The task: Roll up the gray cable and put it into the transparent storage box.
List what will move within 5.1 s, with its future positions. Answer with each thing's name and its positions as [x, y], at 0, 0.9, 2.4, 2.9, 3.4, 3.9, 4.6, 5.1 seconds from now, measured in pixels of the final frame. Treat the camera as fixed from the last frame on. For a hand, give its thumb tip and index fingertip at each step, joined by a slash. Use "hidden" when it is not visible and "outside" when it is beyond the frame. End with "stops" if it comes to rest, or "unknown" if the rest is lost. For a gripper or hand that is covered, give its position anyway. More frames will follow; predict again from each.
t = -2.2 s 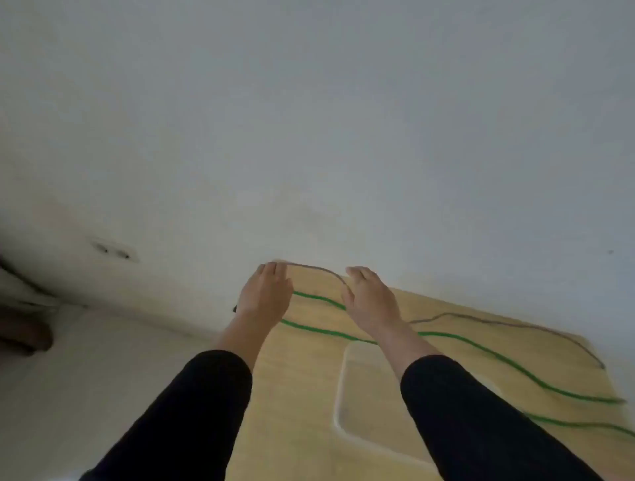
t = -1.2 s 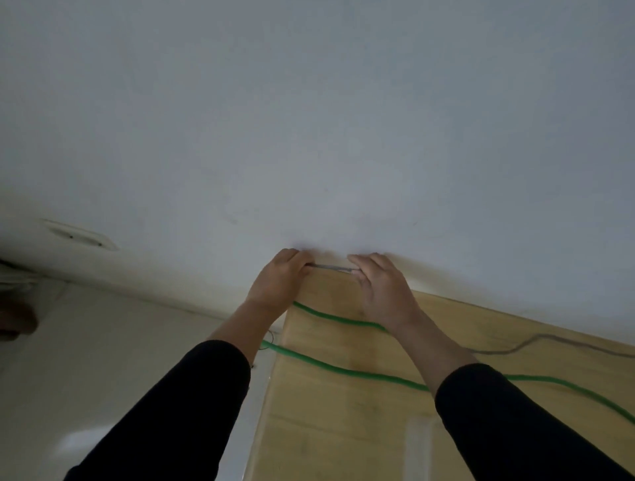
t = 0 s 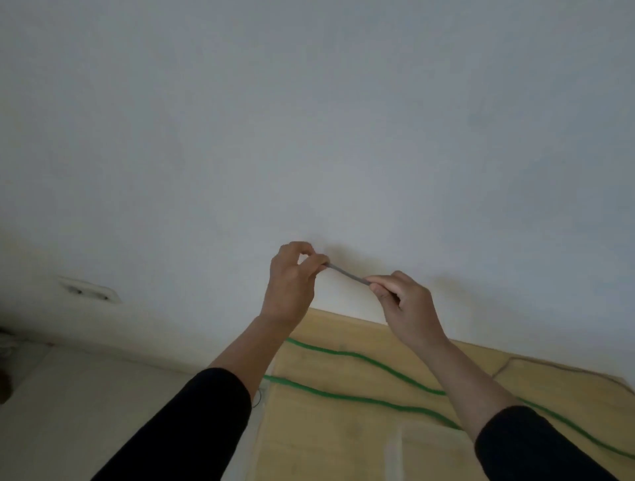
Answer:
gray network cable: [355, 278] [466, 307] [580, 247] [559, 246] outside outside outside [583, 285]
left hand: [318, 259]/[324, 260] [476, 267]/[508, 275] [612, 227]/outside [629, 161]/outside outside outside outside outside
right hand: [374, 282]/[364, 277] [534, 331]/[516, 324] outside outside/[634, 281] outside outside outside outside

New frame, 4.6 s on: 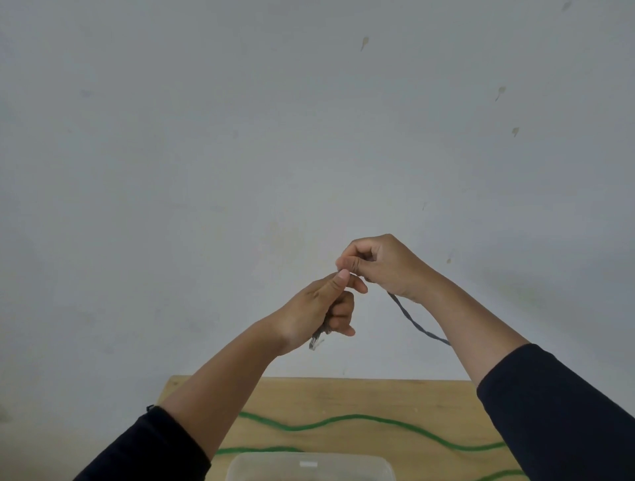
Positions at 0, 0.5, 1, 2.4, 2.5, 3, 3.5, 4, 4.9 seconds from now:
gray network cable: [402, 308] [337, 300] [338, 296] [332, 293] [322, 298] [329, 307] [358, 310] [326, 242] [358, 294]
left hand: [352, 268]/[368, 293] [304, 257]/[316, 259] [297, 262]/[311, 259] [311, 261]/[330, 263] [314, 268]/[336, 267] [331, 273]/[351, 279] [358, 297]/[379, 327] [307, 226]/[342, 219] [350, 268]/[405, 289]
right hand: [335, 260]/[341, 273] [336, 280]/[344, 289] [347, 269]/[355, 278] [341, 296]/[339, 316] [341, 302]/[341, 325] [341, 326]/[351, 344] [369, 277]/[375, 283] [348, 281]/[330, 285] [350, 255]/[350, 255]

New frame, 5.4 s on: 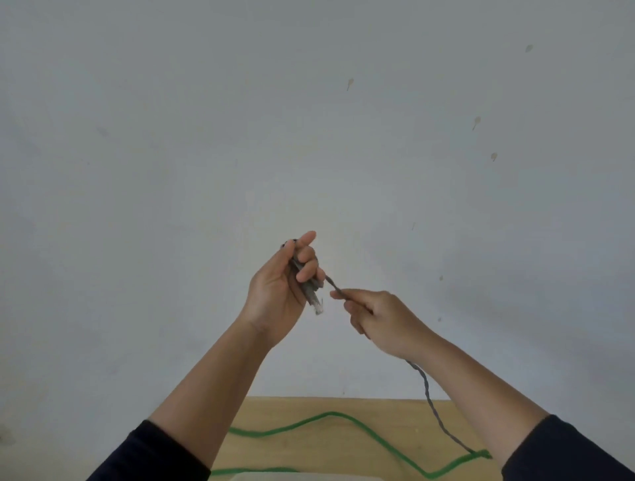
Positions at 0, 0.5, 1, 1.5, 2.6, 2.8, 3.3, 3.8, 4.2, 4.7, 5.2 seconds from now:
gray network cable: [305, 284] [301, 306] [356, 328] [323, 289] [303, 291] [300, 281] [350, 321] [331, 289] [330, 290] [328, 298] [306, 280]
left hand: [296, 240]/[321, 233] [296, 269]/[307, 263] [352, 303]/[379, 321] [306, 237]/[327, 246] [295, 255]/[314, 252] [283, 245]/[306, 242] [341, 290]/[382, 323] [307, 255]/[355, 262] [308, 260]/[322, 273] [306, 271]/[321, 291] [273, 260]/[297, 263]
right hand: [346, 297]/[327, 293] [335, 337]/[344, 349] [349, 275]/[361, 281] [355, 275]/[336, 282] [342, 299]/[334, 314] [335, 324]/[329, 337] [354, 287]/[363, 298] [351, 285]/[338, 303] [347, 266]/[324, 305] [338, 295]/[341, 299] [346, 283]/[333, 291]

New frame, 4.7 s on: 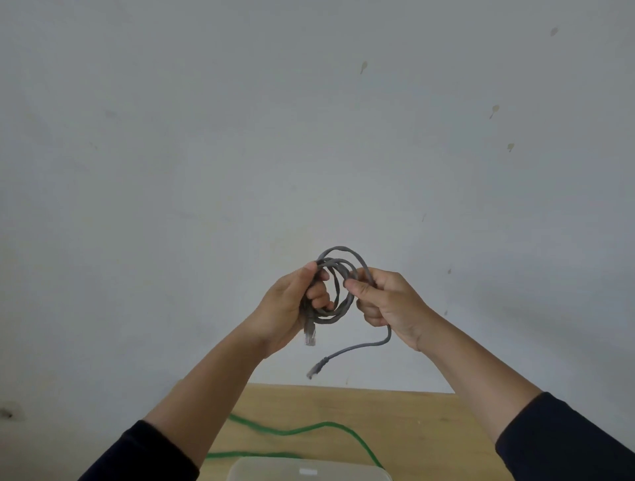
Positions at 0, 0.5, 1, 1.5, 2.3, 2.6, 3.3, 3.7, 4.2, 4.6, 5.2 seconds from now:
gray network cable: [335, 288] [314, 268] [290, 258] [314, 308] [325, 316] [327, 310] [315, 277] [254, 285] [333, 287] [338, 288] [338, 318]
left hand: [314, 260]/[329, 280] [281, 248]/[305, 251] [256, 237]/[271, 244] [289, 281]/[313, 286] [299, 287]/[325, 293] [301, 282]/[324, 290] [280, 268]/[297, 284] [228, 276]/[247, 278] [305, 252]/[314, 270] [315, 256]/[336, 270] [316, 275]/[327, 296]
right hand: [346, 285]/[348, 289] [354, 273]/[340, 280] [359, 317]/[358, 330] [414, 267]/[399, 279] [412, 267]/[398, 282] [361, 284]/[350, 298] [292, 331]/[285, 319] [360, 282]/[344, 289] [342, 288]/[334, 287] [357, 299]/[341, 269] [327, 290]/[321, 283]

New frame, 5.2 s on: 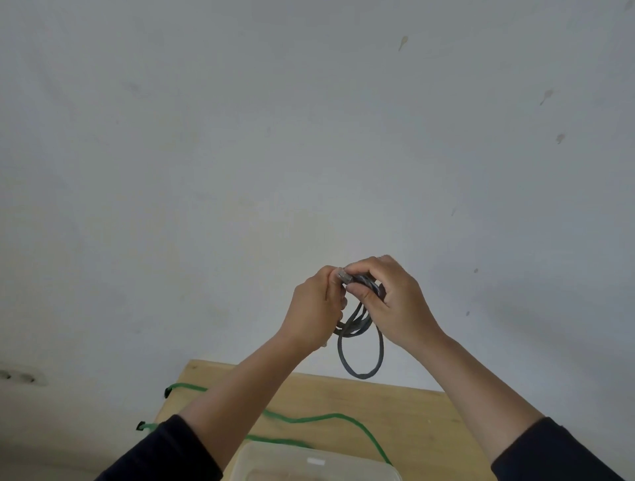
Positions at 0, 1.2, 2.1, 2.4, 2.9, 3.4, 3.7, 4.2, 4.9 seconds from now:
gray network cable: [359, 312] [353, 314] [349, 309] [336, 317] [335, 335] [300, 346] [295, 432] outside outside
left hand: [338, 266]/[349, 289] [338, 275]/[343, 299] [327, 274]/[335, 299] [316, 279]/[326, 298] [317, 293]/[327, 314] [277, 320]/[293, 331] [273, 414]/[283, 403] outside/[269, 463] outside/[265, 466]
right hand: [349, 282]/[343, 275] [362, 288]/[359, 306] [358, 302]/[344, 293] [333, 304]/[327, 285] [324, 286]/[323, 283] [310, 339]/[307, 311] [306, 418]/[302, 395] outside/[298, 470] outside/[297, 464]

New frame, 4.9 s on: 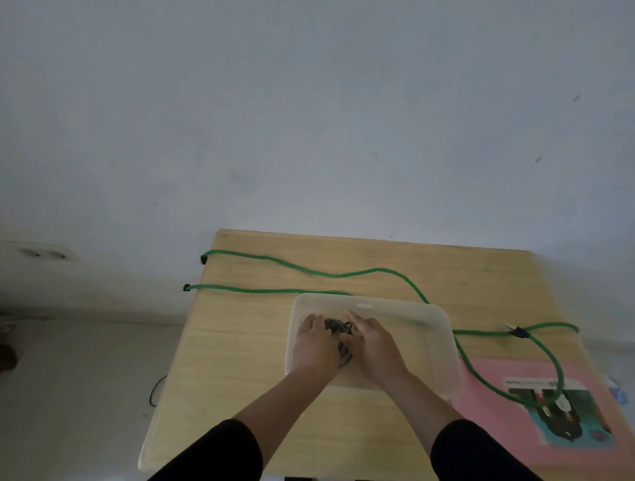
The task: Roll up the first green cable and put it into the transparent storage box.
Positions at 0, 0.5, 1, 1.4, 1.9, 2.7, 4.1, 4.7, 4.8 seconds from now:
green cable with black plugs: [414, 286] [414, 286] [414, 286] [412, 283] [406, 268] [397, 146] [482, 206] [422, 117] [416, 118]
left hand: [324, 325]/[318, 311] [309, 318]/[306, 310] [207, 249]/[210, 239] [218, 253]/[222, 252] [222, 196]/[227, 199] [377, 156]/[403, 165] [452, 98]/[472, 135] [444, 55]/[495, 90] [424, 30]/[481, 47]
right hand: [342, 333]/[346, 309] [335, 328]/[333, 308] [249, 254]/[251, 234] [254, 258]/[256, 240] [259, 200]/[258, 185] [447, 143]/[437, 113] [462, 98]/[471, 112] [470, 96]/[451, 116] [458, 108]/[437, 124]

